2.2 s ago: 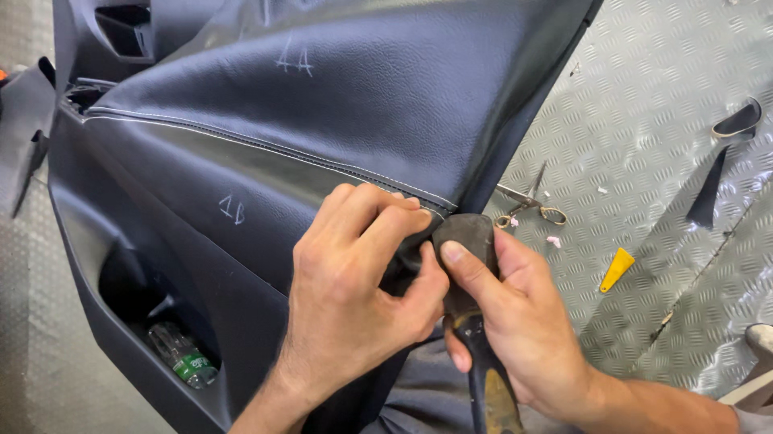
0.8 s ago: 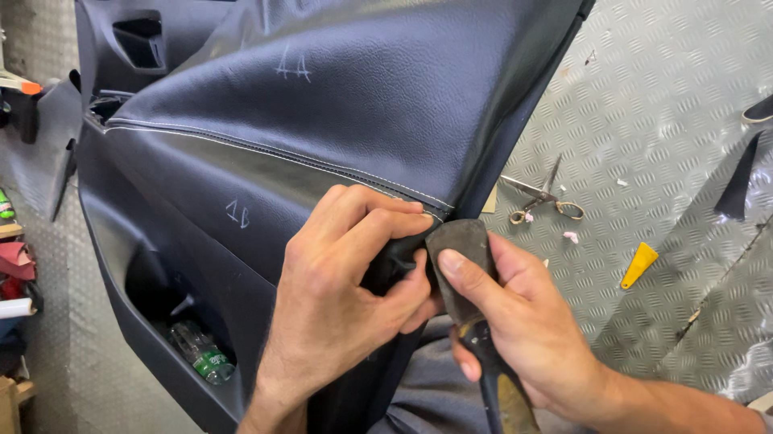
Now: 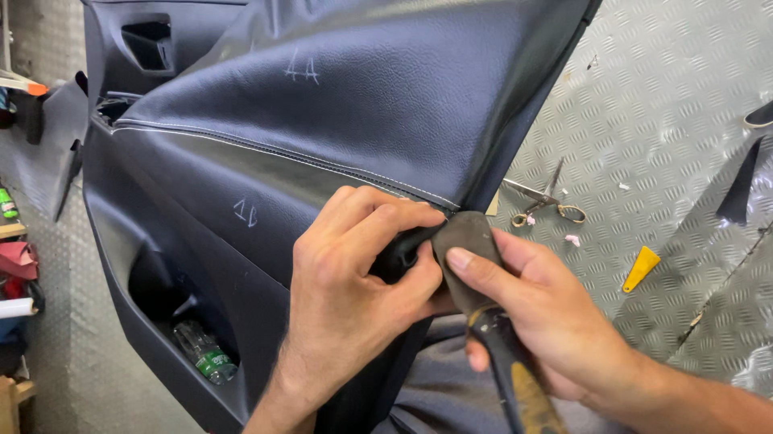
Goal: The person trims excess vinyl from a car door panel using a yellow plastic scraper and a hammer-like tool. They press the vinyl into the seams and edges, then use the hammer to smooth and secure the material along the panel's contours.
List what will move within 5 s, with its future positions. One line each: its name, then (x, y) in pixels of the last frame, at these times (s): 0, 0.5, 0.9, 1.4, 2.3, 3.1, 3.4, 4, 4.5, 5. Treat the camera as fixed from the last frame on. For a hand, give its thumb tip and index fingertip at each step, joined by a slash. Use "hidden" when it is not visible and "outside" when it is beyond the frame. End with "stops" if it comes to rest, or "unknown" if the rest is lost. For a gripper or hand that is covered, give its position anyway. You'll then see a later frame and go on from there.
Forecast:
metal putty knife with black and yellow handle: (493, 323) (536, 311) (520, 325) (507, 327) (468, 334) (498, 333) (555, 344) (502, 341) (500, 342) (479, 343)
black vinyl-covered car door panel: (296, 187) (297, 187) (306, 182) (304, 186) (292, 190) (288, 191) (279, 193) (290, 189) (294, 189) (280, 189)
left hand: (427, 247)/(429, 216) (430, 242)/(432, 218) (426, 268)/(433, 216) (432, 287)/(414, 219) (405, 194)/(396, 198) (426, 253)/(420, 226) (420, 247)/(416, 224) (407, 218)/(404, 214) (406, 212)/(407, 207) (403, 200)/(401, 208)
right hand: (460, 253)/(435, 255) (475, 247)/(442, 251) (480, 264)/(443, 265) (477, 263)/(439, 266) (443, 250)/(410, 256) (467, 263)/(431, 269) (516, 270)/(484, 265) (477, 276)/(460, 302) (481, 279)/(466, 308) (458, 279)/(444, 300)

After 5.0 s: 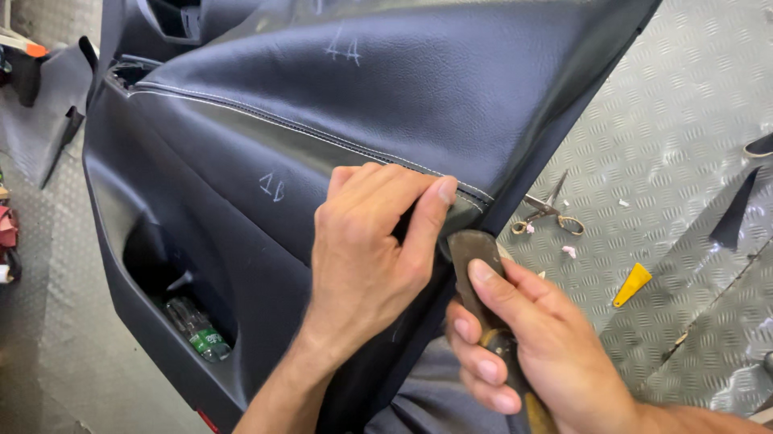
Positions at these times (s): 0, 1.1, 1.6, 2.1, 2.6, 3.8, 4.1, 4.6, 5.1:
metal putty knife with black and yellow handle: (498, 335) (525, 343) (554, 322) (575, 336) (529, 345) (534, 277) (524, 268) (527, 268) (585, 298)
black vinyl-covered car door panel: (324, 165) (303, 174) (293, 168) (309, 168) (305, 174) (295, 183) (291, 183) (287, 190) (263, 197)
left hand: (444, 187)/(438, 196) (437, 178)/(428, 193) (437, 178)/(431, 189) (432, 187)/(435, 184) (435, 208)/(421, 196) (447, 289)/(442, 205) (439, 267)/(448, 202) (440, 267)/(453, 212) (392, 330)/(373, 282)
right hand: (481, 271)/(465, 292) (479, 255)/(475, 299) (521, 271)/(520, 320) (545, 284)/(521, 292) (509, 303)/(487, 286) (521, 274)/(485, 237) (514, 267)/(480, 230) (530, 279)/(491, 235) (534, 295)/(525, 280)

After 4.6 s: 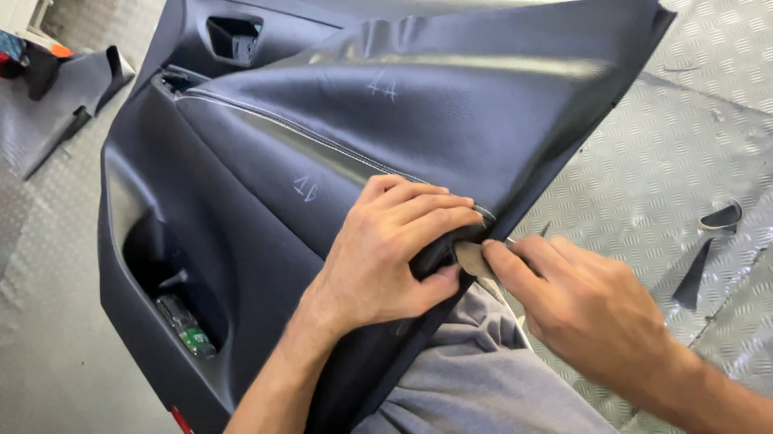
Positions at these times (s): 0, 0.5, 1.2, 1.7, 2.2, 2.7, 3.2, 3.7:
metal putty knife with black and yellow handle: (525, 277) (570, 311) (510, 349) (495, 357) (466, 361) (440, 367) (507, 366) (499, 346)
black vinyl-covered car door panel: (336, 183) (308, 189) (281, 221) (308, 198) (325, 185) (319, 186) (329, 182) (331, 178)
left hand: (455, 265)/(474, 217) (404, 321)/(400, 270) (367, 289)/(358, 276) unknown
right hand: (526, 288)/(497, 246) (526, 307)/(519, 294) (483, 305)/(468, 291) (466, 316)/(459, 302) (430, 299)/(430, 288) (413, 299)/(420, 290) (469, 319)/(462, 295) (472, 305)/(468, 279)

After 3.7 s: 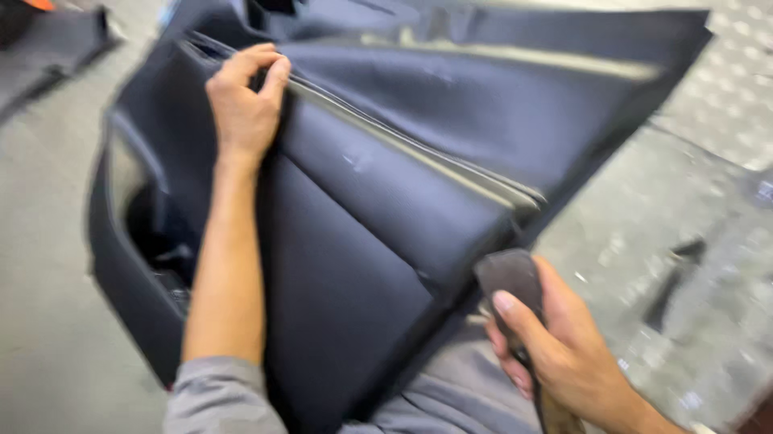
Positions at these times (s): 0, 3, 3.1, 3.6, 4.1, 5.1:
metal putty knife with black and yellow handle: (529, 347) (523, 345) (519, 341) (583, 342) (518, 359) (478, 325)
black vinyl-covered car door panel: (360, 169) (369, 174) (373, 162) (359, 183) (362, 179) (327, 205)
left hand: (284, 62)/(277, 54) (305, 39)/(287, 25) (375, 179)/(366, 124) (449, 299)/(452, 242) (452, 297)/(457, 239) (270, 76)/(246, 69)
right hand: (506, 307)/(500, 282) (495, 306)/(483, 287) (495, 304)/(482, 284) (537, 305)/(528, 278) (493, 320)/(481, 297) (469, 322)/(476, 280)

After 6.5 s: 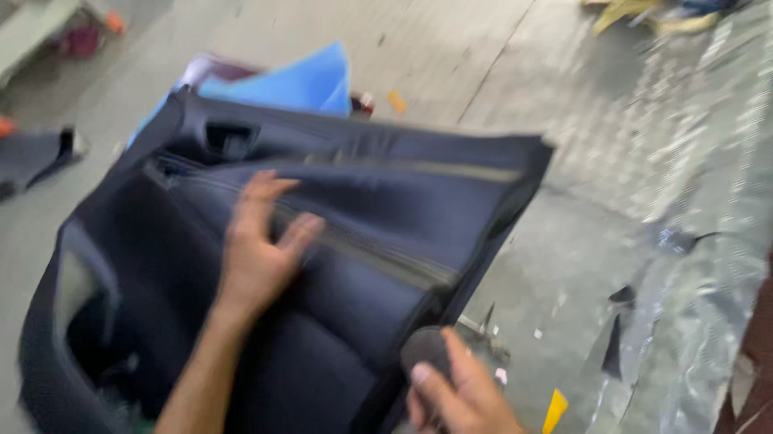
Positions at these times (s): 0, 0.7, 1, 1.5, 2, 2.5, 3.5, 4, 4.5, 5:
metal putty knife with black and yellow handle: (435, 380) (481, 385) (459, 391) (456, 387) (454, 385) (454, 383) (446, 382) (476, 395) (460, 383) (462, 382)
black vinyl-covered car door panel: (296, 259) (303, 246) (309, 245) (316, 243) (314, 241) (313, 240) (310, 246) (306, 245) (320, 239) (322, 238)
left hand: (310, 233)/(287, 194) (398, 339)/(389, 280) (397, 338)/(388, 279) (396, 338)/(389, 280) (396, 338)/(388, 277) (394, 336)/(386, 275) (395, 338)/(388, 272) (394, 338)/(385, 275) (398, 333)/(380, 280) (383, 239)/(392, 226)
right hand: (420, 374)/(419, 345) (447, 350)/(437, 330) (437, 358)/(426, 338) (429, 348)/(420, 335) (428, 345)/(418, 331) (430, 346)/(420, 332) (416, 339)/(414, 330) (444, 364)/(440, 343) (437, 340)/(432, 327) (434, 336)/(430, 322)

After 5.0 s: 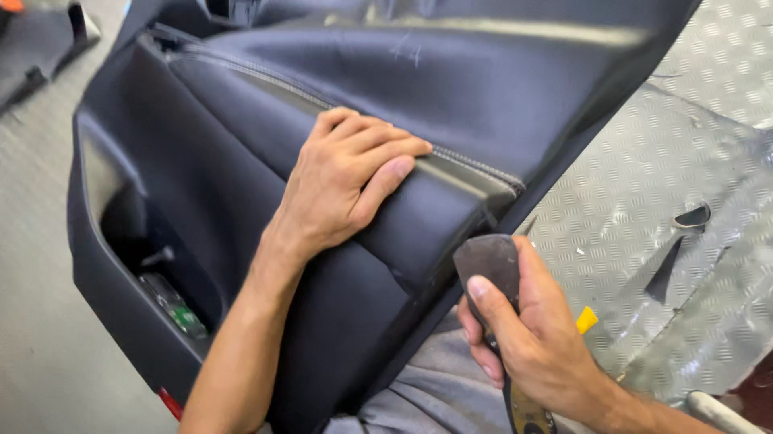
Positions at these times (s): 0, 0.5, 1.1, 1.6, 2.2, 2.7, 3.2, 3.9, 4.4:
metal putty knife with black and yellow handle: (505, 338) (501, 336) (510, 337) (508, 339) (482, 342) (528, 345) (511, 334) (489, 333) (537, 337)
left hand: (410, 163)/(422, 146) (407, 161)/(415, 150) (418, 167)/(421, 152) (418, 168)/(420, 154) (416, 163)/(415, 158) stops
right hand: (472, 283)/(468, 265) (466, 280)/(462, 264) (484, 289)/(478, 271) (479, 285)/(475, 268) (459, 275)/(464, 262) (495, 293)/(488, 271) (484, 278)/(482, 267) (468, 263)/(473, 249) (509, 284)/(500, 264)

